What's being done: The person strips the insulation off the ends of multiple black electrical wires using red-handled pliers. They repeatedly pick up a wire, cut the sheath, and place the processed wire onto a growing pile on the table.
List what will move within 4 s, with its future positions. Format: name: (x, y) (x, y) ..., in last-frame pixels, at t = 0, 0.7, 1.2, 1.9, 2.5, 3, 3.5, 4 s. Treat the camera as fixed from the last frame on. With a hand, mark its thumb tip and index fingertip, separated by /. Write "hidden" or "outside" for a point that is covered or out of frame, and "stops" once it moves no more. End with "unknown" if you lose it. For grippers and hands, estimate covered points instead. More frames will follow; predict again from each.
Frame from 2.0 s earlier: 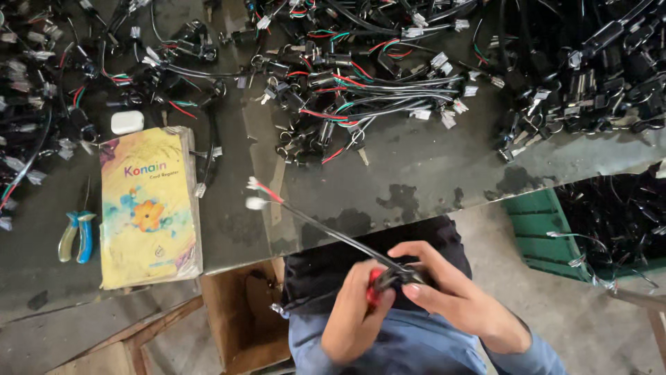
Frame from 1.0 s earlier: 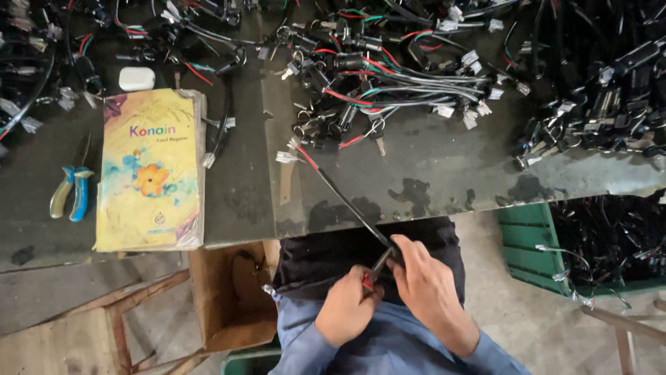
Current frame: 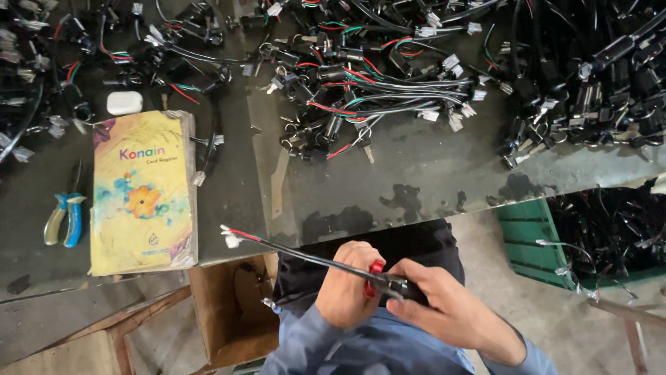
red-handled pliers: (375, 278) (347, 223) (344, 182) (347, 208) (353, 171) stops
bunch of black wires with switches: (377, 99) (377, 99) (356, 74) (374, 149) (394, 106) stops
black wire with ignition switch: hidden hidden hidden hidden hidden (426, 226) (416, 250) (314, 248)
left hand: (379, 283)/(378, 261) (359, 237)/(342, 211) (357, 198)/(337, 178) (348, 232)/(340, 205) (354, 206)/(310, 177) (394, 248)/(392, 231) (410, 267)/(398, 260) (310, 236)/(334, 245)
right hand: (394, 306)/(393, 290) (510, 161)/(564, 136) (383, 84)/(390, 69) (391, 205)/(398, 149) (404, 162)/(407, 150) (458, 215)/(456, 196) (468, 204)/(474, 198) (368, 280)/(367, 270)

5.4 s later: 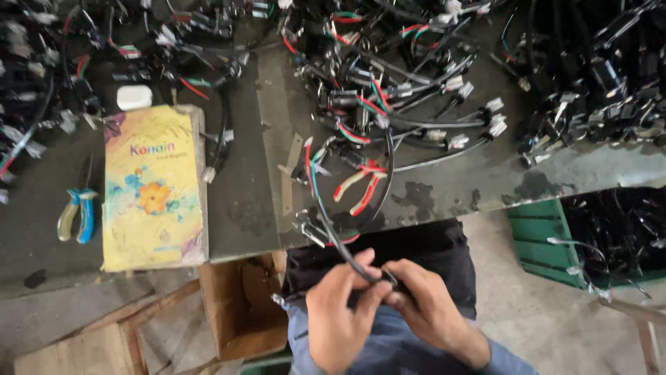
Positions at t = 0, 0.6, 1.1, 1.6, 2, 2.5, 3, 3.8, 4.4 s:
red-handled pliers: (365, 181) (365, 181) (365, 181) (365, 181) (365, 181) (365, 181) (361, 244) (401, 275) (377, 277)
black wire with ignition switch: (350, 258) (339, 261) (342, 255) (353, 266) (405, 213) (414, 206) (407, 206) (391, 218) (368, 222)
black wire with ignition switch: (377, 211) (377, 211) (377, 211) (377, 211) (373, 215) (355, 151) stops
left hand: (383, 287)/(368, 269) (391, 295)/(394, 272) (388, 284)/(387, 276) (402, 308)/(403, 297) (348, 239)/(347, 226) (379, 214)/(346, 173) (362, 264)/(357, 252) (409, 290)/(398, 275) (384, 288)/(373, 276)
right hand: (385, 297)/(382, 272) (388, 296)/(389, 279) (385, 294)/(394, 278) (399, 294)/(395, 284) (406, 270)/(411, 251) (419, 259)/(428, 242) (422, 261)/(429, 240) (422, 273)/(413, 252) (398, 272)/(394, 252)

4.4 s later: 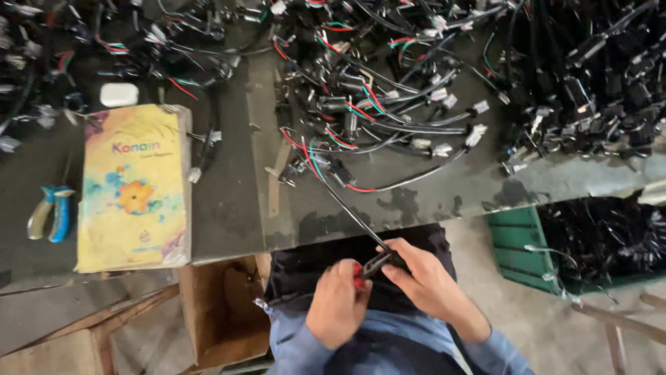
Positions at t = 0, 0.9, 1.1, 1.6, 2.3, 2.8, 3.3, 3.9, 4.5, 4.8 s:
red-handled pliers: (362, 273) (376, 279) (367, 278) (355, 198) (339, 196) stops
black wire with ignition switch: (356, 218) (337, 267) (348, 228) hidden hidden hidden hidden hidden hidden hidden
black wire with ignition switch: (338, 152) (338, 152) (338, 152) (338, 152) (418, 243) (411, 259) (336, 248) (365, 232) (344, 244) (342, 243)
left hand: (369, 284)/(358, 273) (379, 280)/(382, 259) (380, 284)/(369, 274) (360, 210)/(354, 182) (396, 262)/(402, 261) (402, 275)/(400, 270) (333, 263)/(351, 270) (374, 273)/(368, 242) (370, 278)/(361, 251) (374, 278)/(358, 251)
right hand: (384, 269)/(380, 250) (403, 310)/(400, 290) (380, 269)/(388, 251) (442, 180)/(452, 154) (423, 231)/(427, 205) (423, 240)/(411, 246) (368, 289)/(366, 282) (382, 286)/(373, 263) (380, 295)/(376, 264) (379, 293)/(371, 267)

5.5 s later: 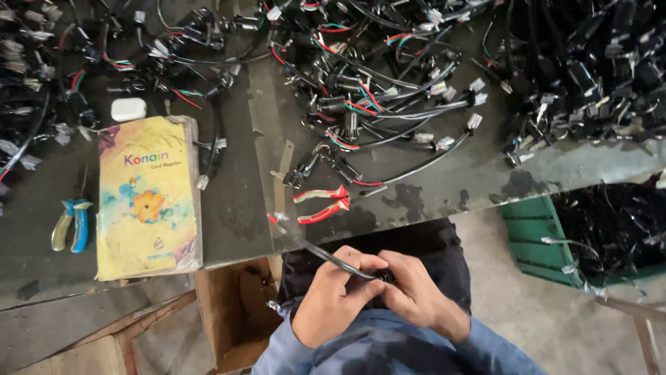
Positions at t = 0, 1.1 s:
red-handled pliers: (331, 201) (345, 231)
black wire with ignition switch: (335, 260) (387, 218)
left hand: (380, 287)/(382, 269) (352, 238)/(342, 233)
right hand: (381, 295)/(377, 274) (407, 259)/(401, 241)

